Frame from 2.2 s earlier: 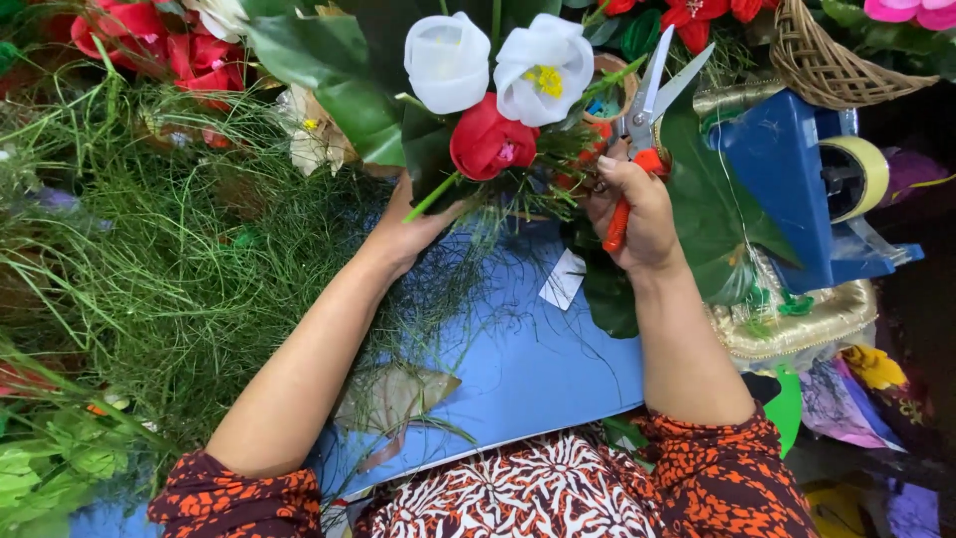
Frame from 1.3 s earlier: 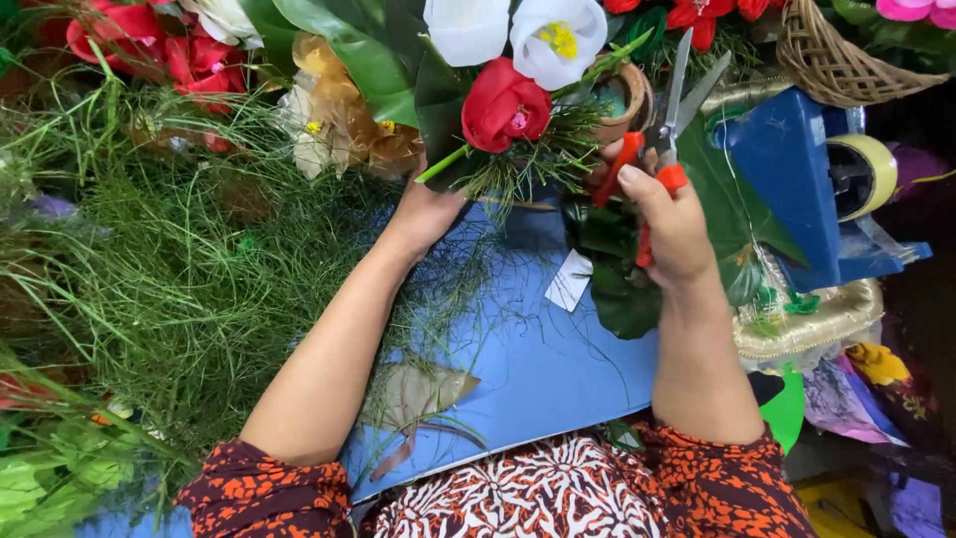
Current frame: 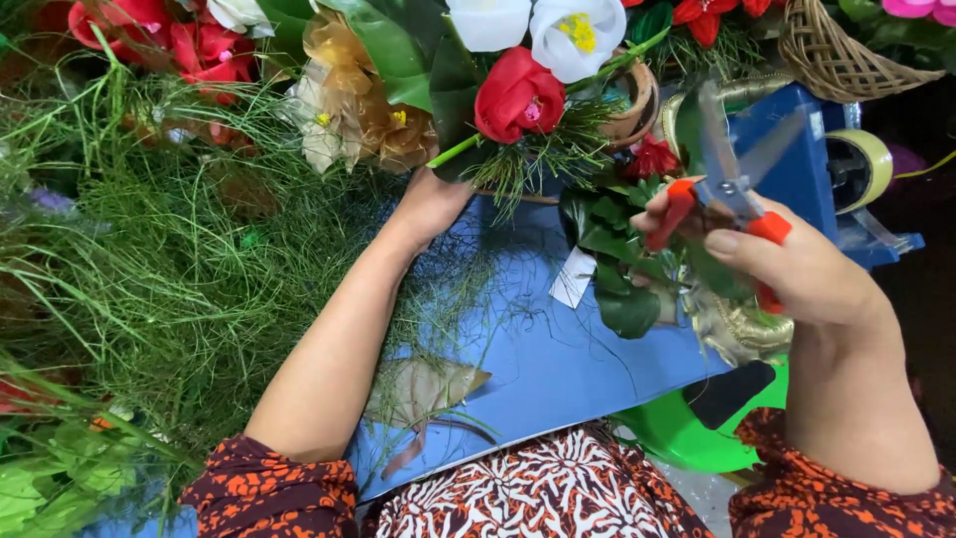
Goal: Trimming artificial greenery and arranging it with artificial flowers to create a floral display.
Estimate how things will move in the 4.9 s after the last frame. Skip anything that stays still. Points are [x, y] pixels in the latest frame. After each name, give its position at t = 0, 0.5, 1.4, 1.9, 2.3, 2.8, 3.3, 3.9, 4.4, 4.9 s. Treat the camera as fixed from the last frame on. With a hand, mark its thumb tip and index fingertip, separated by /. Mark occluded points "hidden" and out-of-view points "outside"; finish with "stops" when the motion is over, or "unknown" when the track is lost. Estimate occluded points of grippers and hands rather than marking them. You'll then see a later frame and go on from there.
orange-handled pruning shears: [729, 194] [737, 181] [662, 154] [682, 164] [639, 164] [635, 163] [619, 207] [584, 207] [578, 242] [546, 243]
left hand: [488, 167]/[471, 128] [485, 164]/[468, 124] [478, 168]/[460, 130] [482, 169]/[463, 133] [483, 172]/[466, 135] [478, 178]/[461, 136] [498, 165]/[477, 124] [488, 177]/[472, 136] [499, 180]/[469, 137] [496, 187]/[466, 130]
right hand: [708, 236]/[657, 204] [737, 214]/[781, 191] [673, 174]/[727, 168] [701, 185]/[722, 145] [661, 178]/[692, 157] [670, 172]/[692, 161] [630, 240]/[663, 225] [587, 231]/[607, 217] [590, 273]/[582, 253] [539, 272]/[539, 285]

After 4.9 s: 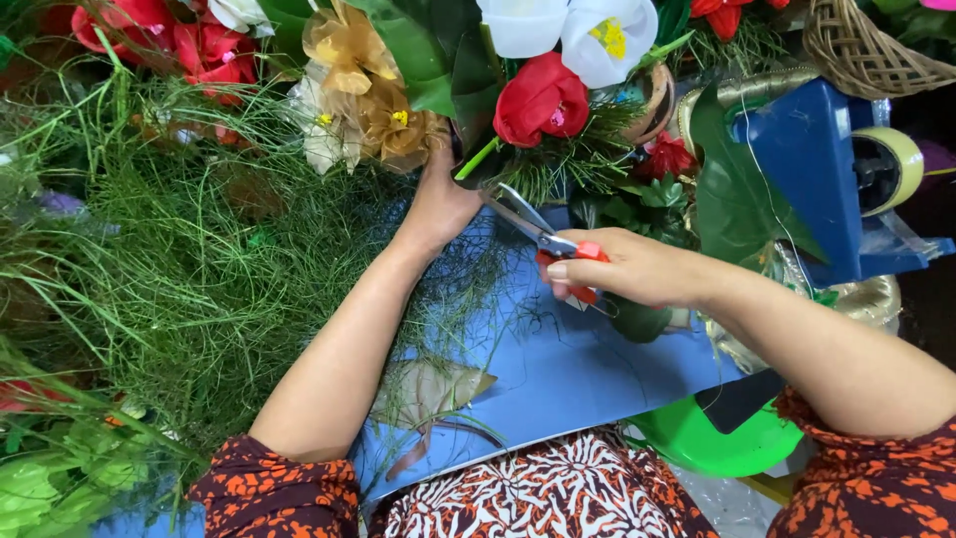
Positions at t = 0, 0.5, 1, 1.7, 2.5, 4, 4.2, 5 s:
orange-handled pruning shears: [554, 245] [564, 260] [590, 219] [621, 263] [637, 158] [681, 145] [659, 147] [656, 136]
left hand: [503, 186]/[473, 127] [501, 178]/[472, 135] [493, 183]/[464, 141] [499, 179]/[474, 140] [500, 183]/[476, 144] [493, 175]/[486, 145] [492, 179]/[481, 143] [491, 180]/[478, 144]
right hand: [546, 276]/[547, 289] [563, 291]/[574, 281] [582, 242]/[606, 227] [627, 296]/[644, 252] [658, 190]/[708, 137] [684, 185]/[736, 114] [679, 187]/[722, 125] [687, 146]/[728, 125]

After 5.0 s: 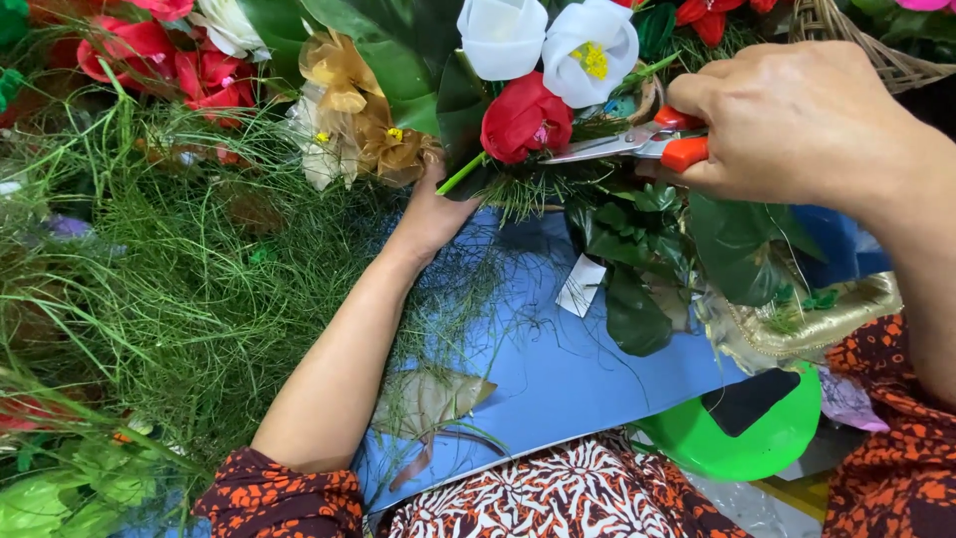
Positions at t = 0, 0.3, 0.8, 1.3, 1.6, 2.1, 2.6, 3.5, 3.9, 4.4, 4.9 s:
orange-handled pruning shears: [647, 142] [653, 149] [727, 116] [673, 121] [670, 122] [667, 127] [721, 126] [685, 124] [723, 123] [689, 129] [677, 124]
left hand: [489, 189]/[475, 154] [489, 187]/[475, 153] [487, 189]/[470, 146] [490, 185]/[474, 137] [492, 183]/[469, 131] [492, 184]/[472, 133] [488, 188]/[456, 137] [491, 186]/[476, 140] stops
right hand: [677, 151]/[717, 129] [690, 150]/[733, 143] [736, 147]/[781, 92] [707, 144]/[736, 103] [704, 142]/[724, 107] [713, 137]/[728, 131] [729, 159]/[773, 123] [720, 135]/[746, 132] [728, 149]/[772, 118] [713, 150]/[740, 123] [708, 145]/[739, 122]

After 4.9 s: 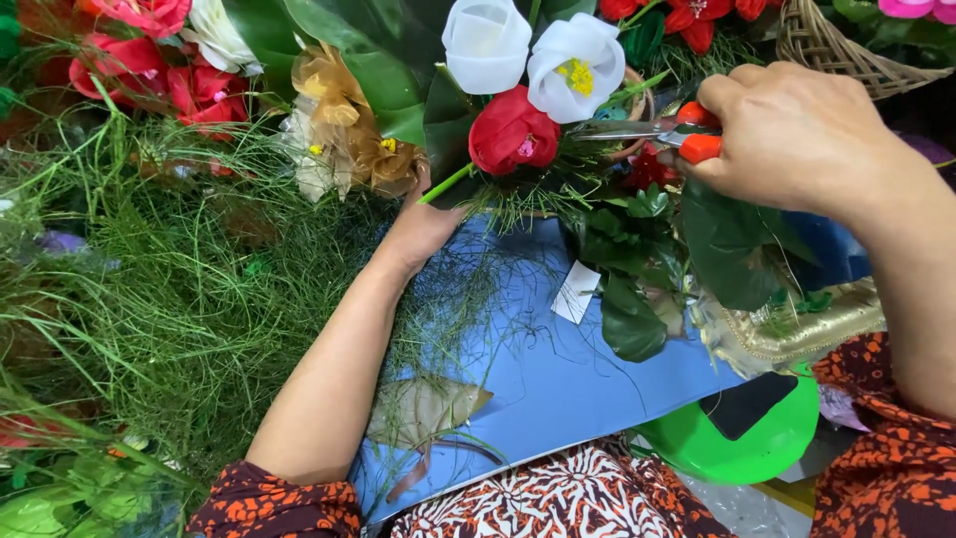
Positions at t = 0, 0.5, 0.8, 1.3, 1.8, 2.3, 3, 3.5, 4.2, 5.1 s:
orange-handled pruning shears: [666, 131] [655, 127] [652, 129] [657, 126] [661, 135] [674, 132] [718, 138] [686, 198] [637, 196] [639, 202]
right hand: [697, 152]/[727, 128] [676, 157]/[708, 113] [663, 146]/[708, 132] [689, 141]/[714, 141] [653, 167]/[704, 137] [662, 165]/[722, 141] [704, 171]/[767, 143] [678, 231]/[732, 200] [638, 227]/[687, 196] [639, 234]/[677, 198]

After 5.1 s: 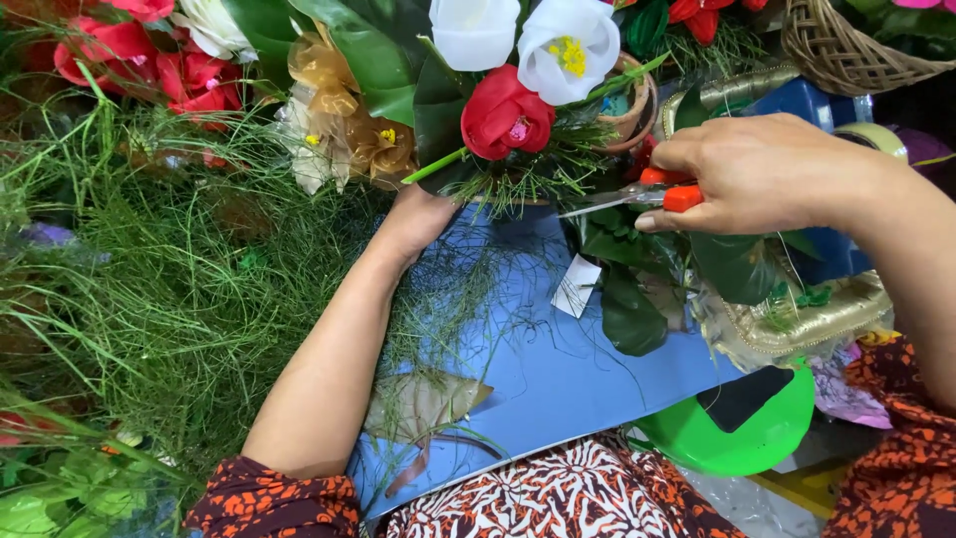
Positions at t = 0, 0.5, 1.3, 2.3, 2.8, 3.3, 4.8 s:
orange-handled pruning shears: [642, 194] [637, 191] [629, 188] [584, 206] [580, 210] [571, 212] [546, 226]
right hand: [643, 227]/[681, 190] [634, 221]/[698, 197] [626, 216]/[688, 195] [571, 232]/[629, 216] [577, 237]/[620, 219] [560, 239]/[611, 226] [540, 254]/[551, 245]

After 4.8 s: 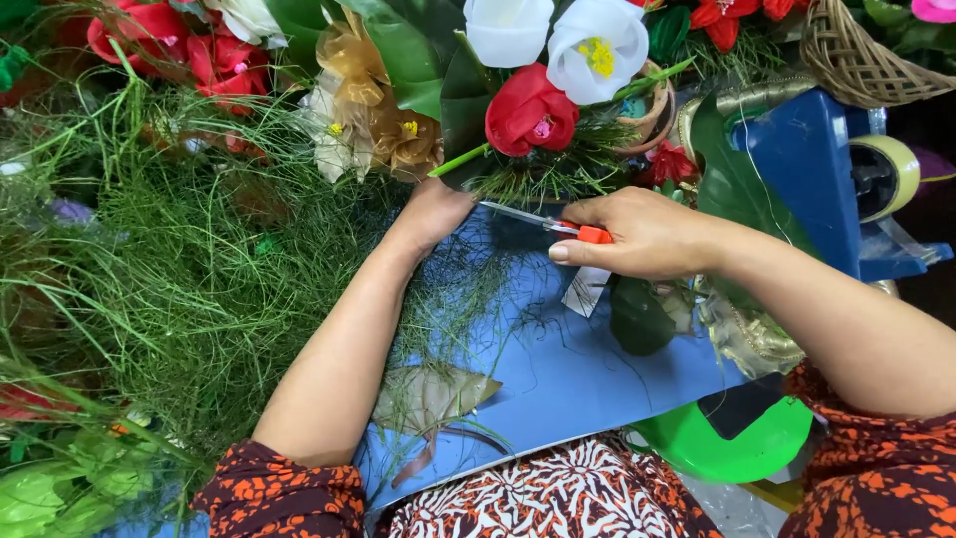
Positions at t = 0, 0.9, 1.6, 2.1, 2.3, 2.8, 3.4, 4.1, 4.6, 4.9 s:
orange-handled pruning shears: [559, 226] [551, 231] [558, 296] [583, 288] [580, 270] [579, 254] [582, 260] [583, 232] [595, 239] [594, 229]
left hand: [488, 186]/[479, 165] [492, 183]/[472, 157] [500, 177]/[470, 146] [516, 171]/[478, 135] [515, 173]/[472, 139] [512, 177]/[489, 152] [511, 173]/[482, 145] [509, 176]/[491, 152] stops
right hand: [553, 252]/[562, 245] [552, 251]/[577, 256] [553, 331]/[566, 316] [605, 284]/[535, 326] [608, 256]/[528, 305] [604, 243]/[537, 293] [601, 254]/[531, 287] [611, 223]/[537, 264] [605, 240]/[543, 262] [594, 228]/[542, 249]

